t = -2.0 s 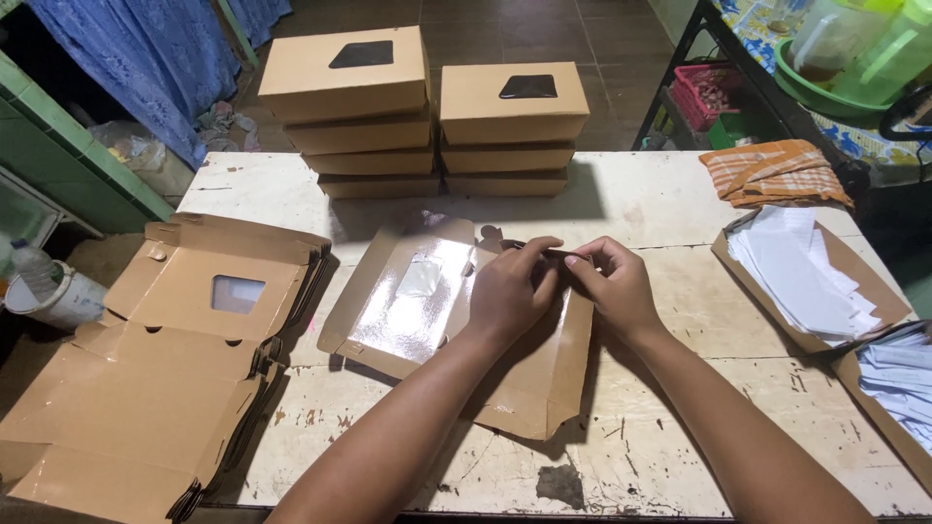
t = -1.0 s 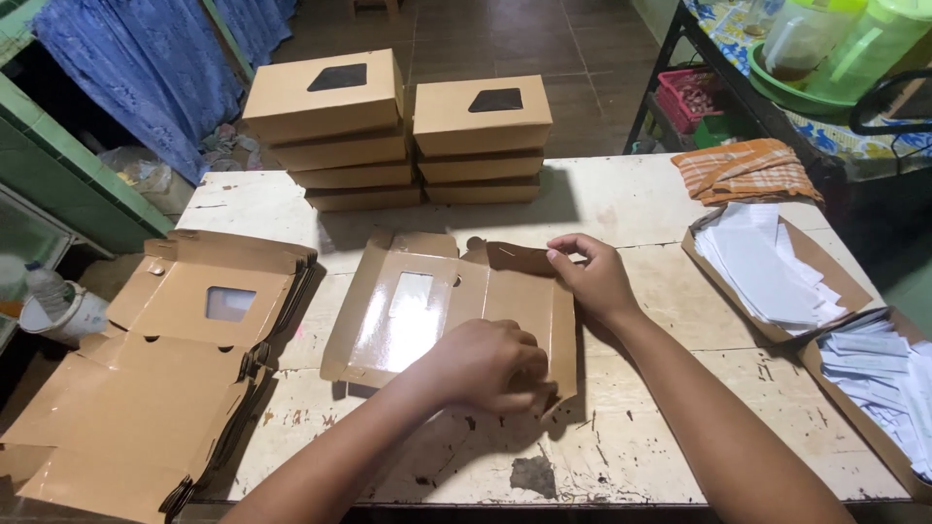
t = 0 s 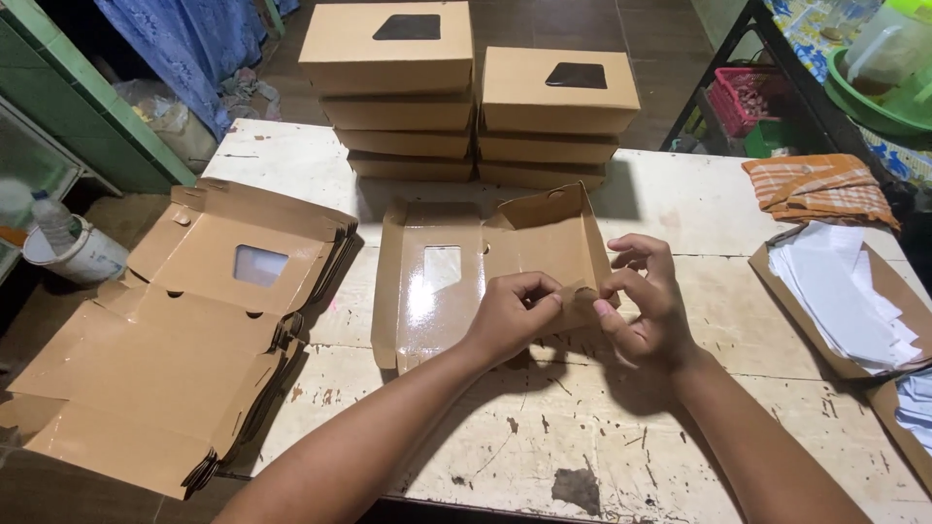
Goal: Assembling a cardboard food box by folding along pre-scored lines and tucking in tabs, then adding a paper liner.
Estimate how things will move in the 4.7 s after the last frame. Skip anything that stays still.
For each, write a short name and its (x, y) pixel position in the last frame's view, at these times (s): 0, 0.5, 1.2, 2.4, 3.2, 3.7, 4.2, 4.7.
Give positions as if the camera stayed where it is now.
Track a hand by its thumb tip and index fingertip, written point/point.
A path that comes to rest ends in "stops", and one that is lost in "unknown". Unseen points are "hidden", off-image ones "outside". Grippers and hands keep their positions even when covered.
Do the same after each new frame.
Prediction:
brown cardboard food box with window: (488, 277) (486, 275) (488, 273) (489, 261) (482, 233) (520, 214) (624, 280) (628, 281)
left hand: (561, 297)/(569, 298) (566, 299)/(572, 304) (569, 296)/(579, 289) (631, 453)/(672, 442) (507, 282)/(505, 262) (547, 332)/(535, 289) (559, 302)/(572, 244) (563, 290)/(571, 241)
right hand: (596, 303)/(610, 299) (577, 301)/(600, 301) (578, 304)/(581, 275) (608, 325)/(632, 295) (578, 327)/(589, 315) (559, 327)/(556, 317) (554, 318)/(550, 306) (577, 322)/(573, 312)

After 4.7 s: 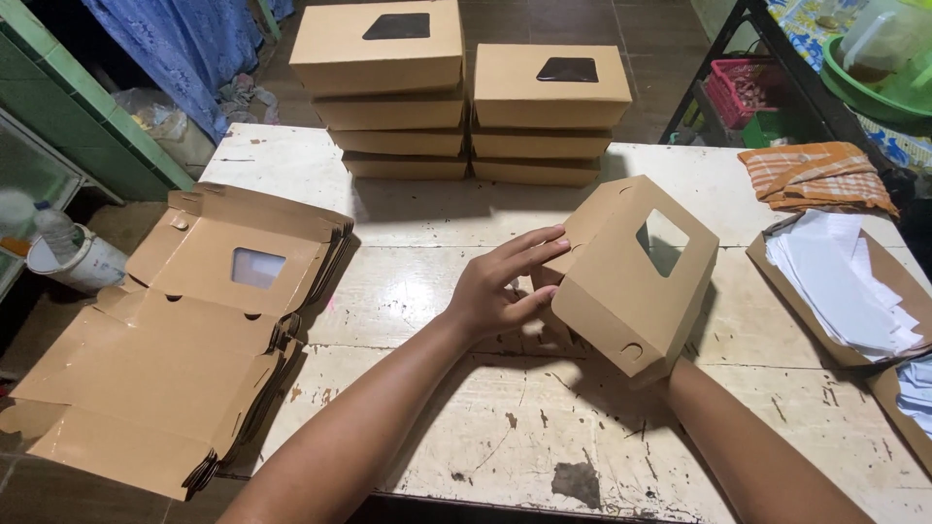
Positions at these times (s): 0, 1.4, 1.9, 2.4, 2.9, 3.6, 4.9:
brown cardboard food box with window: (626, 279) (615, 262) (605, 232) (554, 211) (561, 227) (569, 214) (527, 224)
left hand: (560, 291)/(566, 242) (556, 289)/(553, 237) (536, 267)/(547, 252) (462, 211)/(500, 208) (488, 211)/(498, 205) (488, 257)/(496, 202) (570, 308)/(554, 297)
right hand: (577, 321)/(572, 312) (556, 310)/(551, 291) (547, 306)/(545, 302) (657, 255)/(656, 226) (646, 237)/(634, 237) (647, 225)/(642, 223) (586, 298)/(585, 273)

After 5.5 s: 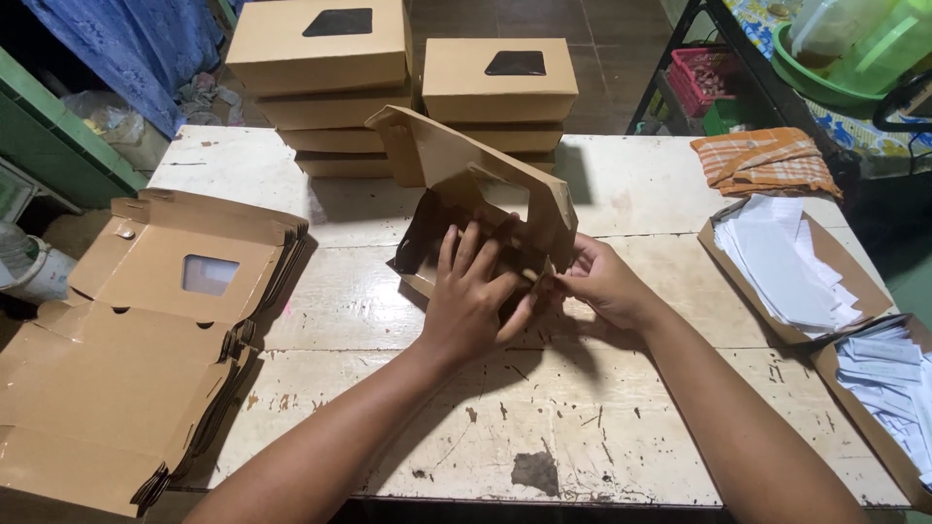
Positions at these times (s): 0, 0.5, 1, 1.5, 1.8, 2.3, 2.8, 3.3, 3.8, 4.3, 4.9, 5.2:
brown cardboard food box with window: (478, 211) (479, 213) (500, 198) (505, 220) (503, 220) (489, 248) (475, 239) (472, 231) (466, 233) (457, 236) stops
left hand: (530, 297)/(517, 288) (530, 297)/(514, 292) (535, 298)/(526, 288) (528, 327)/(525, 315) (520, 322)/(516, 327) (549, 335)/(529, 266) (508, 282)/(502, 281) (518, 278)/(511, 279) (517, 282)/(511, 284) (517, 282)/(504, 290) (515, 281)/(509, 284) (528, 297)/(530, 281)
right hand: (536, 281)/(541, 257) (537, 282)/(543, 262) (541, 272)/(541, 260) (557, 264)/(557, 259) (573, 250)/(566, 244) (567, 257)/(578, 256) (545, 292)/(553, 273) (547, 284)/(549, 279) (533, 285)/(545, 281) (537, 278)/(544, 275) (528, 286)/(542, 278) (531, 288)/(549, 279)

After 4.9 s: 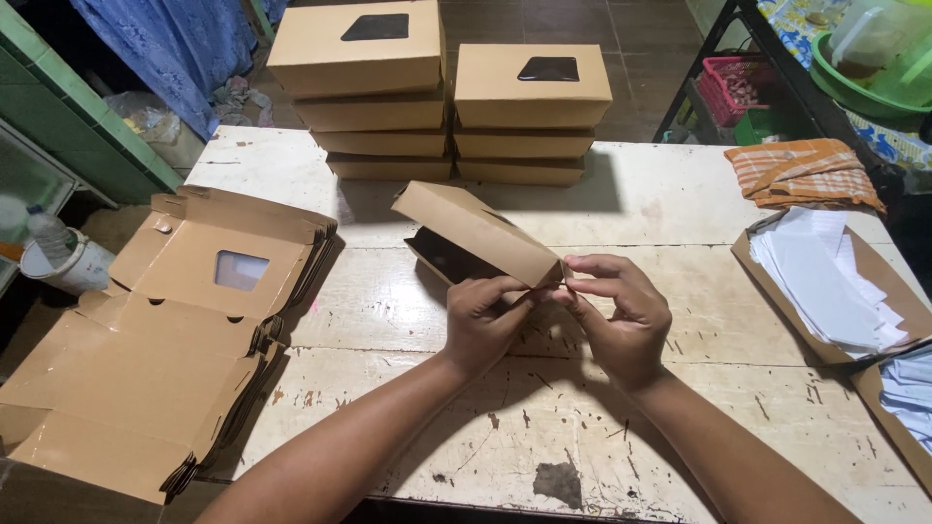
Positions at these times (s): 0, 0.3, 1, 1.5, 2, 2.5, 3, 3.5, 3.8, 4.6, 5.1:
brown cardboard food box with window: (478, 245) (484, 248) (489, 256) (563, 239) (585, 277) (609, 285) (611, 288) (616, 287) (618, 287) (622, 288) (626, 292)
left hand: (541, 289)/(536, 291) (555, 306)/(557, 290) (565, 336)/(566, 283) (505, 273)/(486, 252) (497, 259)/(490, 243) (531, 281)/(529, 278) (531, 294)/(530, 284) (540, 291)/(538, 283) (539, 294)/(537, 287) (541, 296)/(539, 286) (542, 288)/(546, 283)
right hand: (555, 295)/(570, 286) (558, 296)/(577, 288) (562, 289)/(580, 282) (650, 243)/(681, 240) (693, 232)/(699, 205) (551, 311)/(561, 303) (565, 304)/(576, 304) (567, 303)/(567, 299) (570, 307)/(569, 302) (563, 300)/(562, 298) (574, 303)/(570, 304)

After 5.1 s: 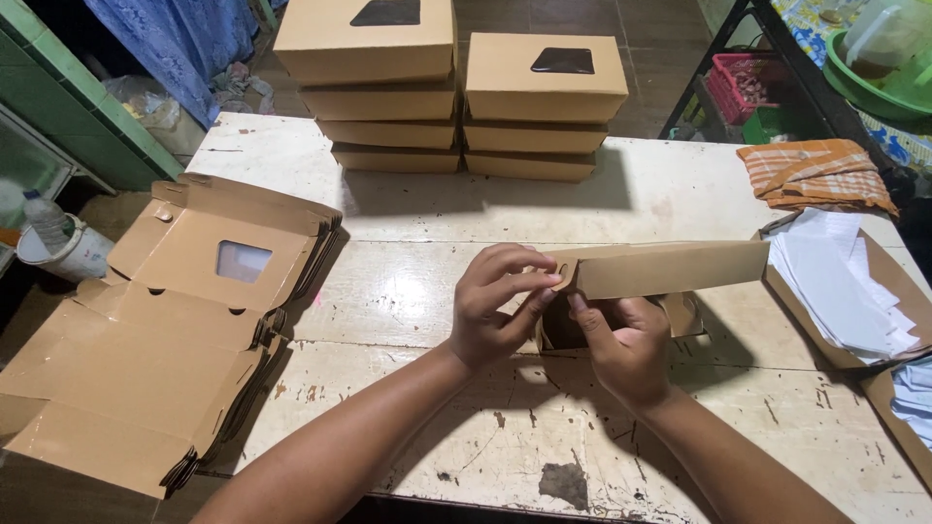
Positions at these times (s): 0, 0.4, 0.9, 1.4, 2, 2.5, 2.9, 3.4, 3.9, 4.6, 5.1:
brown cardboard food box with window: (641, 291) (643, 287) (638, 283) (558, 235) (570, 261) (572, 264) (563, 277) (545, 266) (545, 267) (568, 259) (586, 266)
white paper liner sheet: hidden hidden hidden hidden hidden hidden hidden (831, 277) (843, 285) (568, 287) (574, 312)
left hand: (555, 286)/(559, 280) (568, 299)/(572, 292) (557, 301)/(568, 243) (481, 211)/(485, 201) (514, 249)/(520, 204) (501, 253)/(518, 221) (493, 265)/(507, 241) (492, 263)/(497, 247) (487, 263)/(491, 249) (499, 250)/(508, 216) (525, 258)/(521, 213)
right hand: (585, 301)/(581, 302) (571, 313)/(574, 303) (578, 297)/(593, 305) (652, 226)/(678, 192) (602, 263)/(608, 247) (595, 273)/(606, 242) (756, 253)/(825, 162) (830, 261)/(861, 262) (866, 261)/(882, 263) (531, 329)/(545, 301) (483, 363)/(535, 353)

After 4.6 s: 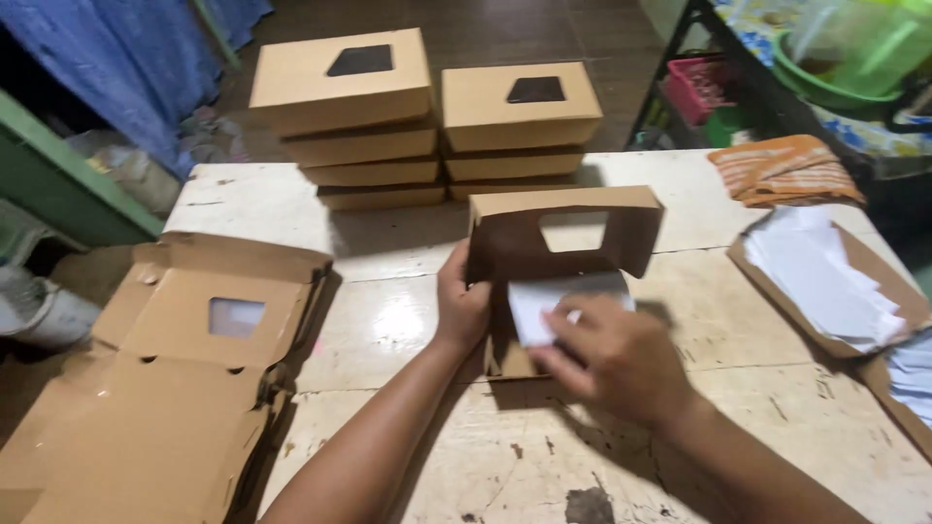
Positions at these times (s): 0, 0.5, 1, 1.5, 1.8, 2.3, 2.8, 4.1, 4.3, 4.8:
brown cardboard food box with window: (561, 277) (579, 283) (575, 283) (546, 283) (549, 282) (552, 283) (556, 287) (551, 256) (551, 259) (576, 257)
white paper liner sheet: (565, 306) (573, 329) (572, 327) (565, 340) (568, 341) (572, 342) (569, 342) (554, 302) (554, 303) (580, 287)
small white paper strip: hidden hidden hidden hidden hidden outside outside (531, 318) (532, 320) hidden
left hand: (492, 274)/(497, 240) (519, 281)/(511, 237) (516, 277)/(510, 240) (492, 286)/(489, 267) (503, 277)/(495, 251) (509, 278)/(496, 257) (508, 282)/(499, 258) (455, 247)/(462, 214) (457, 245)/(466, 216) (517, 274)/(516, 231)
right hand: (534, 352)/(544, 322) (490, 390)/(540, 373) (499, 388)/(512, 357) outside outside outside outside (627, 332)/(653, 264) (637, 333)/(656, 267) (633, 316)/(639, 222)

